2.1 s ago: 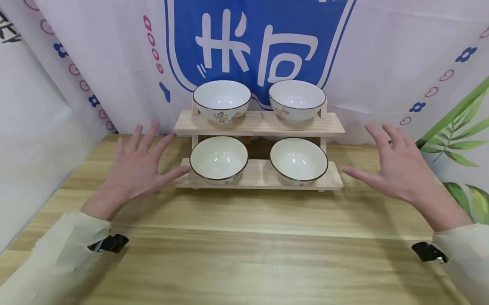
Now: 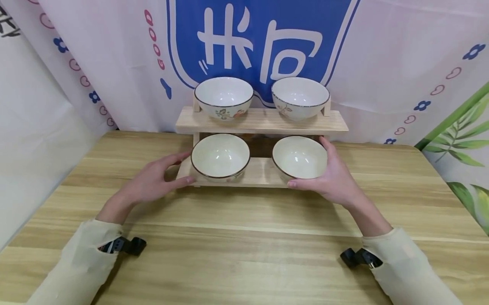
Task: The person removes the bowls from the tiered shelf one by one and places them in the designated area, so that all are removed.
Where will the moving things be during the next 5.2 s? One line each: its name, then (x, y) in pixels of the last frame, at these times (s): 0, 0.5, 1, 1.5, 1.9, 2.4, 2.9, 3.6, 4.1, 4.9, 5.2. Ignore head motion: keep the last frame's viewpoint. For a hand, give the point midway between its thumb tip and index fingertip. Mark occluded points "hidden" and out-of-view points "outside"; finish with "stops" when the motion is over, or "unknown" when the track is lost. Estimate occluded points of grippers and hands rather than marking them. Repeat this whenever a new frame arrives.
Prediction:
cream bowl with brown rim: (300, 159) (300, 159) (301, 160) (301, 161) (298, 165) (294, 171) (287, 180) (272, 197) (261, 207) (238, 215) (232, 216)
right hand: (299, 157) (298, 157) (299, 158) (299, 160) (296, 164) (291, 168) (286, 177) (270, 195) (260, 204) (240, 210) (232, 211)

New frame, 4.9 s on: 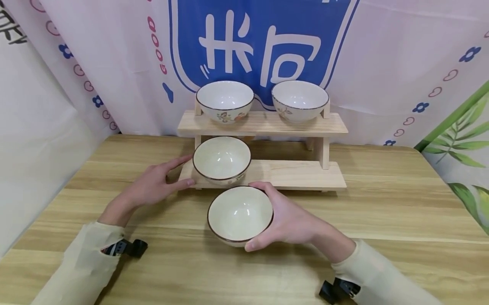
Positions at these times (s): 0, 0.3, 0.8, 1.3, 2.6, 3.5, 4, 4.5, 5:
cream bowl with brown rim: (240, 216) (233, 217) (222, 221) (219, 220) stops
right hand: (241, 211) (234, 213) (223, 216) (221, 216) (229, 205) (237, 173) (232, 164) (226, 161) (223, 158)

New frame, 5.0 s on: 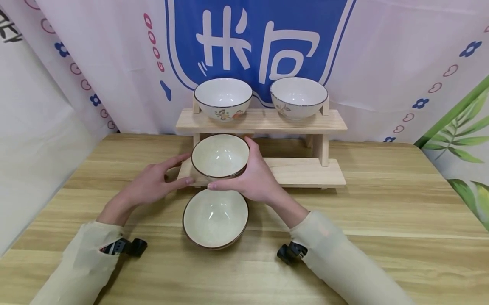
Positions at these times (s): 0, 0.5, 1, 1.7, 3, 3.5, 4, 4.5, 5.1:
cream bowl with brown rim: (221, 158) (220, 158) (220, 158) (224, 160) (248, 168) (262, 174) (273, 183) (281, 191) (284, 204)
right hand: (222, 156) (219, 156) (218, 155) (223, 158) (248, 166) (262, 172) (271, 181) (281, 190) (285, 201)

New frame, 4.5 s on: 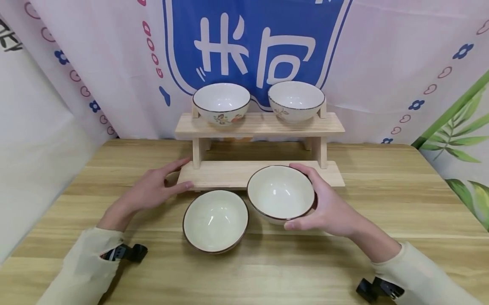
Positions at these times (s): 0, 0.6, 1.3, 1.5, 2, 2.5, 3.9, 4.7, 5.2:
cream bowl with brown rim: (280, 194) (284, 207) (282, 213) (282, 215) stops
right hand: (280, 193) (284, 203) (283, 210) (282, 211) (282, 215) (282, 217) (313, 121) (303, 104) (299, 99)

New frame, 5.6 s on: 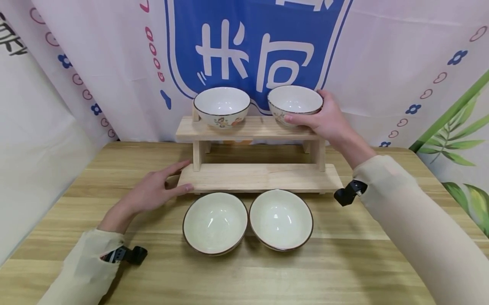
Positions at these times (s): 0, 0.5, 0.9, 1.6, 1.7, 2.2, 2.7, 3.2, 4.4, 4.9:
white floral bowl: (296, 105) (295, 105) (295, 105) (298, 106) (299, 107) (307, 112) (319, 126) (330, 146) (339, 181) (344, 195)
right hand: (294, 102) (293, 101) (291, 101) (295, 100) (297, 101) (304, 108) (316, 124) (328, 145) (338, 180) (344, 194)

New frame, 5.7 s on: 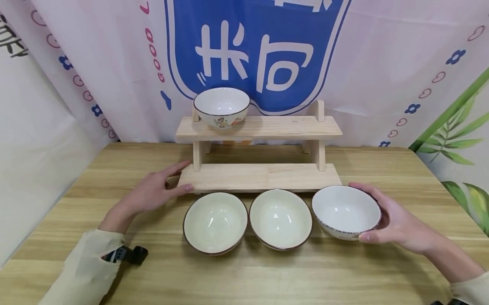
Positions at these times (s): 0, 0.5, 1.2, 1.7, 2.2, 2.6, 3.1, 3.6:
right hand: (346, 209) (348, 213) (346, 216) (352, 197) (332, 172) (304, 147) (275, 130) (254, 117)

